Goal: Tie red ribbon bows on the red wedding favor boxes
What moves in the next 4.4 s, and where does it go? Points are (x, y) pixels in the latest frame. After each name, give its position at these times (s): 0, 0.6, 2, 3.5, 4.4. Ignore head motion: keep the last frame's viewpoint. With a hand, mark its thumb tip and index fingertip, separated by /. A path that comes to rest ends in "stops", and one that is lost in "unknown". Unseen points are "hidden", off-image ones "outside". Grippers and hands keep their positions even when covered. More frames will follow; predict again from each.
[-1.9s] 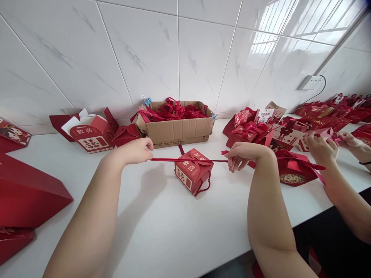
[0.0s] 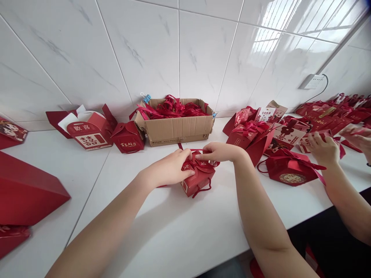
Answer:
red satin ribbon: (195, 159) (192, 157) (192, 157) (196, 166) (196, 166)
left hand: (196, 171)/(190, 166) (191, 174)/(185, 166) (195, 174)/(182, 164) (188, 171)/(175, 169) (183, 167)/(177, 165)
right hand: (195, 162)/(209, 160) (195, 160)/(197, 159) (196, 166)/(201, 155) (202, 149)/(213, 154) (212, 169)/(216, 163)

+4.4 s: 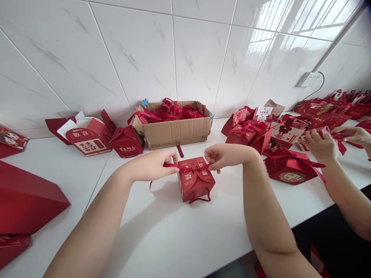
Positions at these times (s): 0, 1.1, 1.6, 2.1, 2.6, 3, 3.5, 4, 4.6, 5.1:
small square red favor box: (196, 180) (195, 182) (195, 182) (195, 182) (201, 184) (183, 192) (183, 195) (180, 197) (183, 198) (180, 199)
red satin ribbon: (194, 169) (192, 166) (193, 168) (196, 171) (196, 170) (181, 180) (181, 187) (180, 188) (184, 191) (183, 193)
left hand: (181, 170)/(175, 169) (185, 119)/(185, 124) (189, 113)/(189, 120) (177, 124)/(164, 146) (187, 175)/(189, 169) (166, 186)/(165, 179) (168, 193)/(161, 211) (164, 192)/(157, 208) (164, 195)/(159, 211) (163, 198)/(157, 214)
right hand: (210, 171)/(214, 164) (208, 119)/(209, 123) (216, 110)/(217, 116) (228, 113)/(225, 120) (201, 172)/(201, 171) (189, 185)/(198, 184) (193, 182)/(200, 189) (193, 181)/(202, 186) (201, 187)/(214, 190) (208, 191)/(210, 200)

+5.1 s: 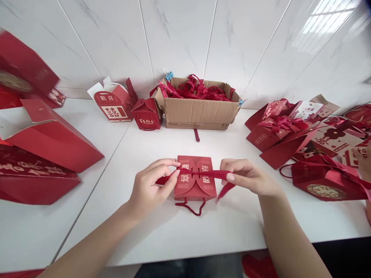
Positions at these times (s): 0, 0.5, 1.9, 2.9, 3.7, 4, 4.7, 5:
small square red favor box: (195, 178) (194, 180) (192, 184) (197, 186) stops
red satin ribbon: (197, 173) (198, 174) (193, 174) (200, 162) (201, 166) (202, 164) stops
left hand: (175, 173)/(168, 186) (176, 175)/(169, 187) (179, 178)/(174, 191) (196, 146)/(189, 140) (202, 174)/(203, 168) (199, 170)/(199, 173) (203, 168)/(197, 168) (204, 166)/(199, 165)
right hand: (225, 178)/(225, 188) (227, 180)/(222, 183) (205, 173)/(204, 169) (200, 168)/(200, 176) (202, 171)/(207, 165) (205, 172)/(199, 169) (205, 170)/(201, 174) (205, 167)/(199, 175)

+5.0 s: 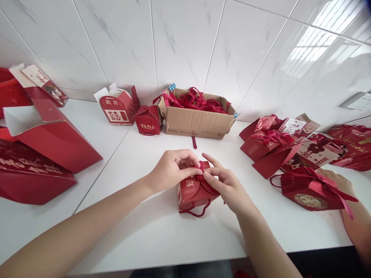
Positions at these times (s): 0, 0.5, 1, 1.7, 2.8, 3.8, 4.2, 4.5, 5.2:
small square red favor box: (197, 189) (198, 188) (197, 187) (193, 179) (188, 181) stops
red satin ribbon: (201, 170) (201, 170) (202, 170) (197, 171) (190, 170) (191, 172) (194, 174) (196, 172) (196, 178)
left hand: (202, 171)/(197, 170) (188, 172)/(196, 178) (197, 173)/(197, 180) (191, 166)/(195, 171) (187, 161)/(185, 167) (183, 167)/(181, 171) (184, 166)/(180, 169) (180, 167)/(183, 167) (191, 171)/(190, 174)
right hand: (203, 172)/(196, 180) (204, 170)/(202, 184) (205, 171)/(197, 178) (208, 167)/(206, 160) (196, 163)/(191, 163) (202, 178)/(199, 160) (203, 174)/(196, 175) (202, 175)/(199, 174) (205, 181)/(200, 185)

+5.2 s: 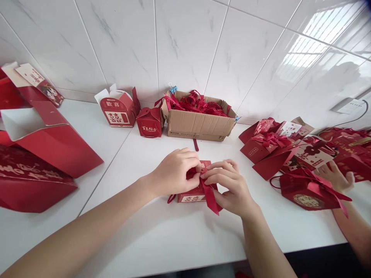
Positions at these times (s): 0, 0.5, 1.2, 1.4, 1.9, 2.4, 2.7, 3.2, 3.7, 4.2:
small square red favor box: (194, 183) (195, 183) (199, 182) (200, 183) (201, 182) stops
left hand: (198, 174)/(197, 177) (199, 172)/(196, 176) (200, 178)/(195, 179) (199, 175)/(194, 184) (199, 175)/(200, 175) (193, 176)/(200, 178) (197, 177)/(201, 178) (194, 177)/(199, 178) (195, 176)/(199, 172) (199, 173)/(198, 177)
right hand: (212, 184)/(208, 188) (210, 191)/(201, 190) (208, 177)/(201, 168) (204, 176)/(198, 170) (210, 172)/(202, 172) (207, 176)/(203, 179) (208, 177)/(203, 180) (210, 176)/(208, 182) (209, 172)/(204, 178) (211, 172)/(205, 170)

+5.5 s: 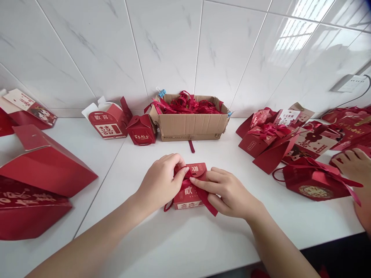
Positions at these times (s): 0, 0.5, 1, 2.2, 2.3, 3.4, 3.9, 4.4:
left hand: (184, 166)/(182, 173) (183, 165)/(182, 170) (182, 164)/(181, 170) (182, 161)/(182, 166) (183, 161)/(181, 165) (181, 179)/(164, 181) (180, 179)/(166, 180) (182, 178)/(168, 179)
right hand: (210, 190)/(190, 181) (210, 194)/(187, 182) (211, 195)/(190, 181) (219, 196)/(217, 197) (221, 193)/(220, 191) (191, 169)/(193, 173) (191, 169)/(193, 174) (191, 166)/(191, 171)

